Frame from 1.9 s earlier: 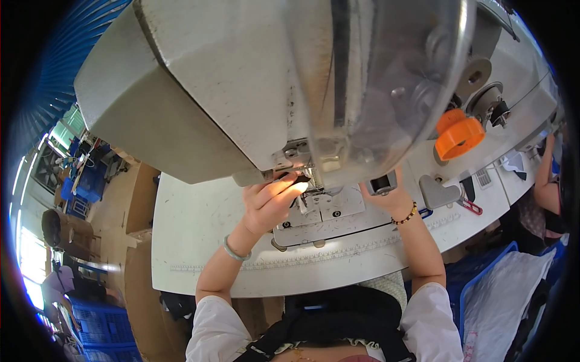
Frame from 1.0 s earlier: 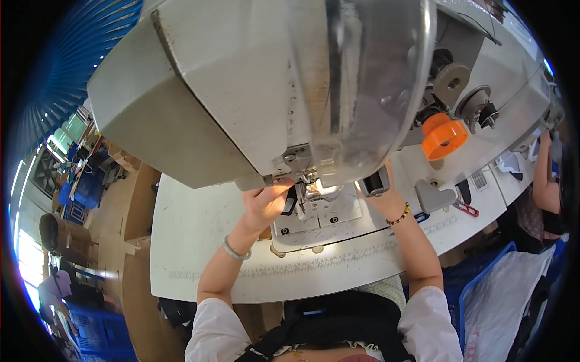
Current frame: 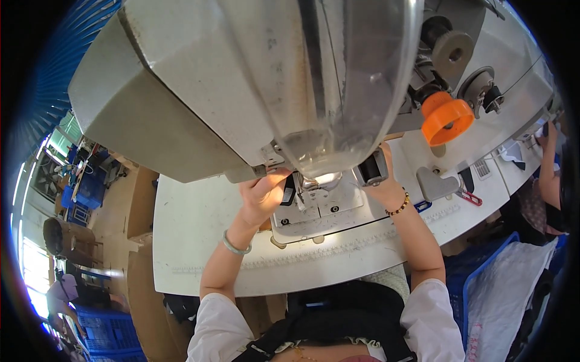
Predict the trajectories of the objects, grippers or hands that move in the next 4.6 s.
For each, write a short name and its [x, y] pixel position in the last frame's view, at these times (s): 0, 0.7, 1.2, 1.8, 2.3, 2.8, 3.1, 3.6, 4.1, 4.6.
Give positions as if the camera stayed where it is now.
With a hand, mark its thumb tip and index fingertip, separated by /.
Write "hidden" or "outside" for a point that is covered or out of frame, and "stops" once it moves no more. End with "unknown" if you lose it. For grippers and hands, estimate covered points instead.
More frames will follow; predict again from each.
black padded helmet liner with white label: [287, 188] [275, 180] [234, 250] [293, 280] [294, 282] [293, 283] [291, 283] [295, 286] [311, 290] [307, 289]
blue thread snips: [420, 206] [420, 206] [413, 210] [352, 229] [333, 235] [376, 228] [383, 253] [379, 257] [359, 239] [361, 236]
left hand: [285, 171]/[286, 173] [266, 155]/[268, 143] [211, 218]/[215, 214] [303, 235]/[308, 233] [297, 236]/[303, 236] [289, 239]/[297, 237] [288, 234]/[293, 234] [299, 238]/[306, 237] [304, 262]/[318, 212] [319, 239]/[314, 208]
right hand: [344, 158]/[341, 154] [344, 150]/[335, 137] [417, 218]/[411, 202] [357, 235]/[355, 215] [340, 239]/[337, 220] [368, 236]/[367, 212] [382, 262]/[380, 239] [378, 267]/[381, 245] [343, 249]/[340, 242] [351, 248]/[347, 229]

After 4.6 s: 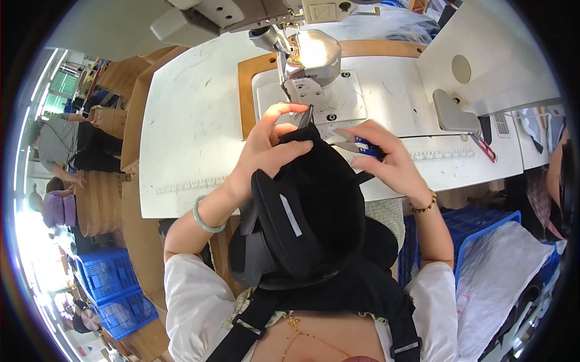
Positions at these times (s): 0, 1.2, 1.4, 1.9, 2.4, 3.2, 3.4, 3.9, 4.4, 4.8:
black padded helmet liner with white label: [299, 213] [303, 216] [304, 215] [306, 213] [310, 208] [133, 79] [152, 119] stops
black padded helmet liner with white label: hidden hidden hidden hidden hidden hidden hidden [198, 280] [196, 280] [184, 280]
blue thread snips: [361, 147] [339, 149] [347, 149] [341, 148] [334, 146] [400, 137] [402, 137] hidden hidden hidden
right hand: [347, 164]/[345, 140] [356, 160]/[348, 138] [362, 163]/[360, 137] [353, 161]/[354, 137] [355, 159]/[352, 136] [404, 140]/[409, 125] [406, 133]/[407, 112] [366, 67]/[374, 73] [375, 56]/[375, 61] [365, 64]/[366, 62]

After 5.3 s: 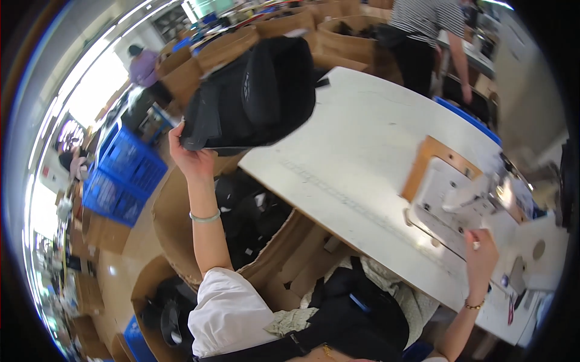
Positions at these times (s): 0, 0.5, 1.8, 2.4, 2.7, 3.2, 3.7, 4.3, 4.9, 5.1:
black padded helmet liner with white label: [254, 95] [384, 176] [430, 280] [422, 280] [418, 281] [433, 290] [445, 295] [453, 291] [456, 291] [456, 297]
left hand: [182, 126]/[186, 122] [345, 127]/[337, 126] [436, 231]/[434, 212] [428, 223]/[418, 212] [425, 222]/[424, 209] [441, 240]/[441, 213] [446, 248]/[465, 236] [455, 252]/[460, 236] [456, 249]/[457, 234] [458, 254]/[461, 240]
right hand: [467, 236]/[472, 233] [424, 220]/[440, 200] [464, 257]/[463, 232] [421, 314]/[414, 309] [420, 304]/[422, 290] [430, 297]/[432, 284] [433, 298]/[434, 287] [434, 302]/[435, 293] [457, 335]/[454, 330] [498, 319]/[515, 300]

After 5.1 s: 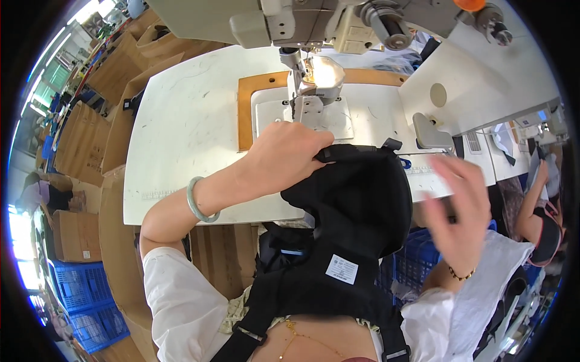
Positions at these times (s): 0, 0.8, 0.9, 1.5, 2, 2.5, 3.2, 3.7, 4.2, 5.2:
black padded helmet liner with white label: [355, 204] [353, 220] [335, 221] [183, 81] [280, 86] [282, 83] [316, 79] [326, 82] [325, 80] [323, 91]
left hand: [323, 164]/[314, 150] [309, 175]/[302, 164] [286, 178]/[285, 165] [145, 83]/[147, 66] [272, 47]/[272, 31] [277, 59]/[277, 45] [269, 76]/[272, 69] [282, 68]/[290, 58] [293, 75]/[298, 54] [274, 86]/[280, 74]
right hand: [429, 196]/[434, 166] [352, 168]/[350, 161] [336, 174]/[333, 166] [290, 165]/[266, 141] [334, 60]/[340, 38] [343, 70]/[346, 66] [349, 81]/[349, 77] [360, 90]/[359, 84] [353, 86]/[347, 77] [356, 84]/[349, 76]

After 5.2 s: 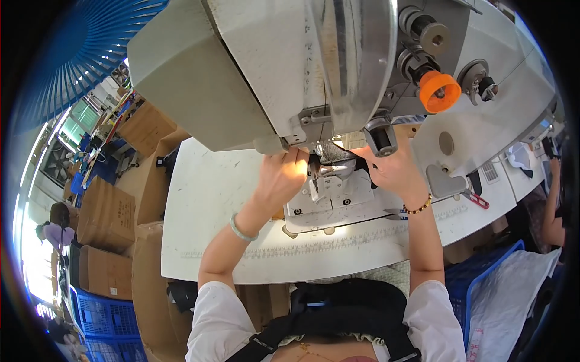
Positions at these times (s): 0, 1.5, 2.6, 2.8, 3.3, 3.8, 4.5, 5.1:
left hand: [297, 162]/[301, 151] [296, 180]/[310, 153] [304, 184]/[315, 164] [305, 185]/[317, 165] [307, 185]/[320, 170] [307, 185]/[316, 173] [309, 179]/[318, 168] [304, 186]/[318, 171]
right hand: [368, 155]/[360, 151] [369, 173]/[346, 158] [373, 175]/[350, 163] [372, 176]/[348, 162] [375, 177]/[351, 165] [377, 175]/[359, 166] [379, 174]/[354, 162] [376, 169]/[362, 164]

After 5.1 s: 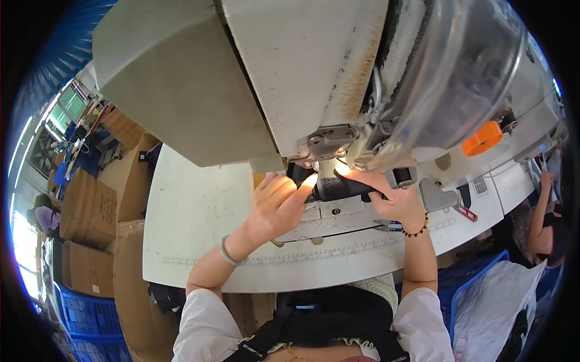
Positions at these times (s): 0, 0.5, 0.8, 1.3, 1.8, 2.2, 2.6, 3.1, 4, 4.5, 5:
black padded helmet liner with white label: [332, 185] [332, 184] [332, 181] [326, 179] [310, 174] [296, 169] [290, 169] [290, 167] [353, 148] [354, 150] [351, 144]
left hand: [294, 195]/[310, 182] [294, 193]/[312, 178] [293, 191]/[309, 177] [289, 184]/[305, 173] [287, 178]/[293, 171] [290, 169]/[291, 164] [290, 167]/[292, 161] [288, 162]/[291, 155] [302, 133]/[306, 115] [306, 131]/[310, 111] [313, 131]/[320, 110]
right hand: [372, 182]/[359, 177] [370, 183]/[362, 177] [368, 178]/[361, 174] [366, 177]/[359, 175] [364, 170]/[359, 166] [363, 169]/[359, 164] [360, 164]/[358, 164] [361, 165]/[356, 162] [361, 142]/[375, 113] [378, 141]/[378, 128] [366, 148]/[367, 144]

